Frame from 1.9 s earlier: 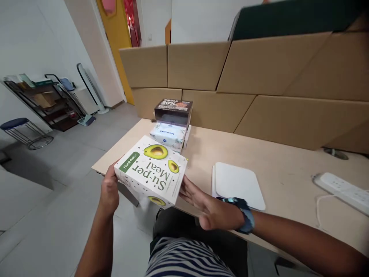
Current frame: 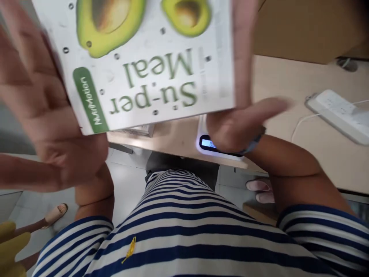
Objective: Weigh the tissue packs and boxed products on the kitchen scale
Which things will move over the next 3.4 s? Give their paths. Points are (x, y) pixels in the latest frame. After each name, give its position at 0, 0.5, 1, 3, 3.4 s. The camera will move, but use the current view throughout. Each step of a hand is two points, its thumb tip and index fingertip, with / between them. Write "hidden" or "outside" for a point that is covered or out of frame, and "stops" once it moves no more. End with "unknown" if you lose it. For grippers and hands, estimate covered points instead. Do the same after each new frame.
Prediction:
white Super Meal avocado box: hidden (247, 100) (239, 97) (295, 84) (272, 78)

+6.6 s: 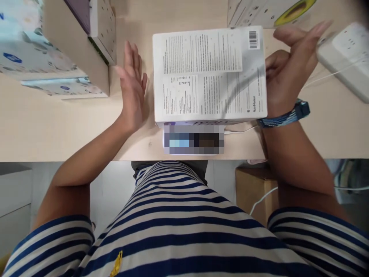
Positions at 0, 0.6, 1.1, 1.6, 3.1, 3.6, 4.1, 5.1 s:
white Super Meal box with brown label: (209, 75) (209, 75) (209, 75) (207, 76) (202, 78) outside outside outside
blue floral Manhua tissue pack: (35, 35) (35, 35) (35, 35) (35, 35) (35, 35) (35, 35) (35, 35) (16, 41)
left hand: (109, 60)/(128, 29) (121, 68)/(139, 37) (132, 73)/(142, 37) unknown
right hand: outside/(272, 31) (338, 21)/(272, 35) (346, 13)/(264, 41) (295, 28)/(252, 43) (274, 48)/(251, 11) unknown

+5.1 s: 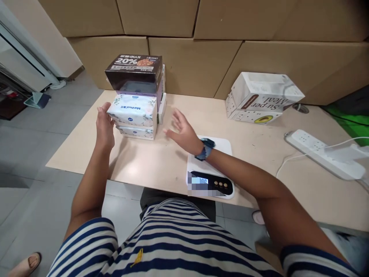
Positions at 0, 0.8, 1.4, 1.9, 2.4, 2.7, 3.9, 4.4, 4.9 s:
blue floral Manhua tissue pack: (134, 109) (222, 142) (225, 142) (225, 142) (225, 142) (221, 142) (260, 117) (264, 122) (264, 122)
blue floral Manhua tissue pack: (137, 132) (137, 132) (137, 132) (137, 132) (137, 132) (137, 132) (137, 132) (137, 132) (140, 125)
left hand: (96, 107)/(111, 103) (188, 151)/(193, 130) (186, 139)/(190, 125) (187, 139)/(192, 127) (187, 142)/(191, 126) (190, 157)/(185, 125) (250, 114)/(249, 107) (170, 166)/(173, 142) (121, 119)/(132, 122)
right hand: (161, 131)/(169, 107) (267, 149)/(251, 146) (283, 140)/(273, 129) (274, 139)/(263, 129) (273, 139)/(264, 130) (264, 147)/(244, 155) (265, 130)/(274, 117) (227, 144)/(233, 127) unknown

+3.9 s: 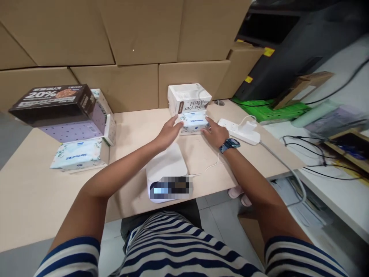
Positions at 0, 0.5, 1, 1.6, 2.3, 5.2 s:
blue floral Manhua tissue pack: (80, 155) (80, 155) (85, 160) (172, 152) (201, 110) (201, 110)
dark brown 20% snack box: (53, 104) (53, 104) (53, 104) (53, 104) (53, 104) (213, 140)
left hand: (182, 123)/(182, 116) (125, 194)/(123, 168) (50, 165)/(72, 161) (138, 166)/(148, 151) (130, 157)/(139, 147) (195, 152)/(202, 140)
right hand: (203, 129)/(205, 118) (175, 152)/(176, 135) unknown

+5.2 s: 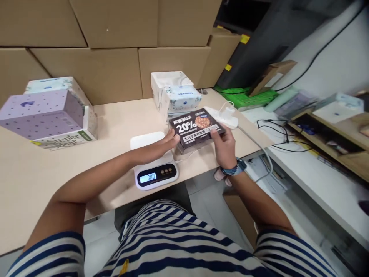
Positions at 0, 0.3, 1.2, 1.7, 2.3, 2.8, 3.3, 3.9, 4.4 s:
dark brown 20% snack box: (195, 128) (191, 135) (190, 139) (191, 136) (189, 135) (189, 126) (187, 125) (188, 128) (188, 128)
purple dotted box: (43, 113) (43, 113) (43, 113) (43, 113) (43, 113) (43, 113) (43, 113) (43, 113) (26, 108)
left hand: (177, 139)/(185, 128) (175, 132)/(178, 126) outside unknown
right hand: (211, 130)/(214, 122) (200, 138)/(212, 128) (206, 132)/(216, 119) (203, 140)/(199, 132) (207, 148)/(205, 146) (213, 152)/(209, 155) (213, 155)/(211, 156) (144, 128)/(135, 129) (49, 127)/(58, 89)

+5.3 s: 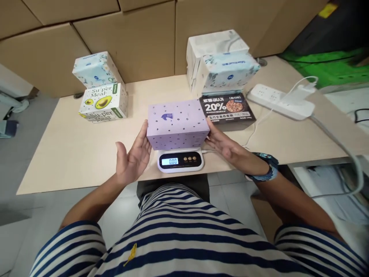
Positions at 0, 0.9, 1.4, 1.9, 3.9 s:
left hand: (115, 141)/(151, 119) (142, 152)/(148, 119) (131, 145)/(135, 115) (134, 138)/(138, 113) (135, 141)/(139, 115)

